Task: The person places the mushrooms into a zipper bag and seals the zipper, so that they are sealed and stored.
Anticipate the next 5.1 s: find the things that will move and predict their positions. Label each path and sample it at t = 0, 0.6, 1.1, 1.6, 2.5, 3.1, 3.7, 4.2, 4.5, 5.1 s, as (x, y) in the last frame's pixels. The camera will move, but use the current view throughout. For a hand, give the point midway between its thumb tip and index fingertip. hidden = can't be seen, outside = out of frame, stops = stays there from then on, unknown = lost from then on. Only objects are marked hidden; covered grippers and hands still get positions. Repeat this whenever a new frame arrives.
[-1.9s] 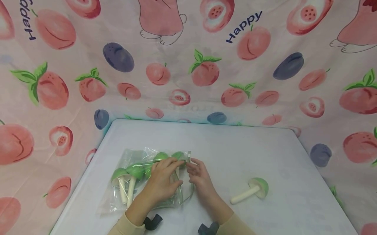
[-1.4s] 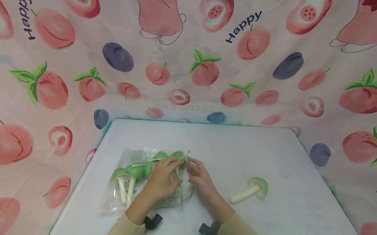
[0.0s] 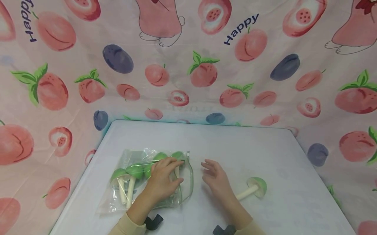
right hand: (205, 167) (214, 167) (226, 164) (239, 163) (256, 165) (265, 169) (265, 173) (261, 175) (261, 175) (257, 171)

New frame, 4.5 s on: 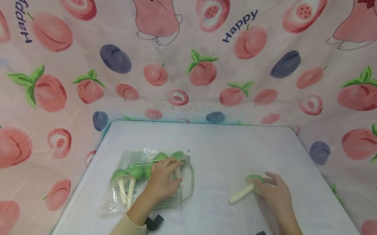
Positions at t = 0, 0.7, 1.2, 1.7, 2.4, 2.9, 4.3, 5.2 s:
green-capped toy mushroom: (249, 188) (246, 184) (242, 183) (239, 181) (229, 177) (220, 174) (204, 170) (193, 174)
right hand: (262, 174) (258, 170) (254, 168) (250, 167) (241, 163) (231, 161) (212, 157) (202, 161)

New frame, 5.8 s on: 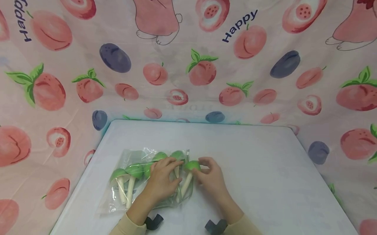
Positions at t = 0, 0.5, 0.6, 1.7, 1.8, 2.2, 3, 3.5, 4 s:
green-capped toy mushroom: (189, 176) (187, 178) (187, 178) (186, 178) stops

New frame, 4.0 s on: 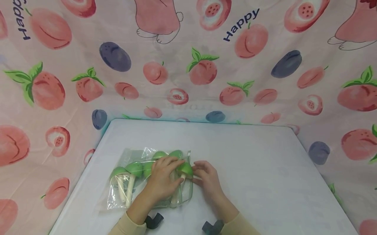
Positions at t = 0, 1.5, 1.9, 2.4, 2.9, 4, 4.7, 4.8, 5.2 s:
green-capped toy mushroom: (184, 176) (181, 175) (180, 175) (181, 175) (179, 175) (175, 179) stops
right hand: (195, 166) (190, 168) (193, 167) (193, 168) (190, 167) (194, 182) (191, 192) (190, 193) (188, 194)

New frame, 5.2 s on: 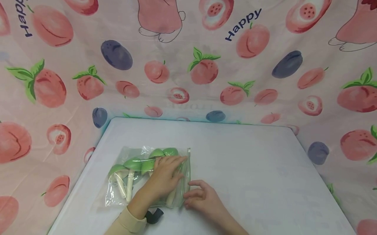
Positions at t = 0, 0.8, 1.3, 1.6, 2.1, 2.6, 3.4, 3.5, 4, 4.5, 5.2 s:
clear zipper bag of mushrooms: (146, 177) (147, 177) (148, 179) (150, 179) (153, 180) (156, 181) (159, 181) stops
green-capped toy mushroom: (176, 179) (177, 180) (178, 180) (179, 179) (181, 178) (182, 177) (185, 176) stops
left hand: (186, 165) (184, 161) (184, 159) (185, 156) (186, 148) (189, 143) (189, 141) (189, 141) (190, 143) (190, 143) (187, 140)
right hand: (188, 192) (188, 193) (191, 194) (193, 194) (197, 193) (200, 191) (204, 190) (204, 190) stops

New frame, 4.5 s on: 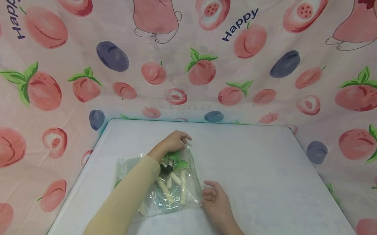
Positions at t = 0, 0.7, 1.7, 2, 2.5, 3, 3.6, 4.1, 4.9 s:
clear zipper bag of mushrooms: (158, 183) (159, 184) (159, 184) (159, 184) (160, 185) (160, 186) (162, 187) (164, 189) (167, 191)
green-capped toy mushroom: (183, 178) (184, 178) (185, 178) (185, 177) (186, 178) (187, 180) (188, 183) (190, 186) (192, 191)
left hand: (188, 144) (185, 141) (183, 138) (182, 139) (183, 141) (185, 143) (190, 145) (193, 146) (198, 150)
right hand: (204, 191) (206, 192) (208, 192) (209, 192) (210, 192) (209, 186) (209, 174) (206, 165) (203, 157)

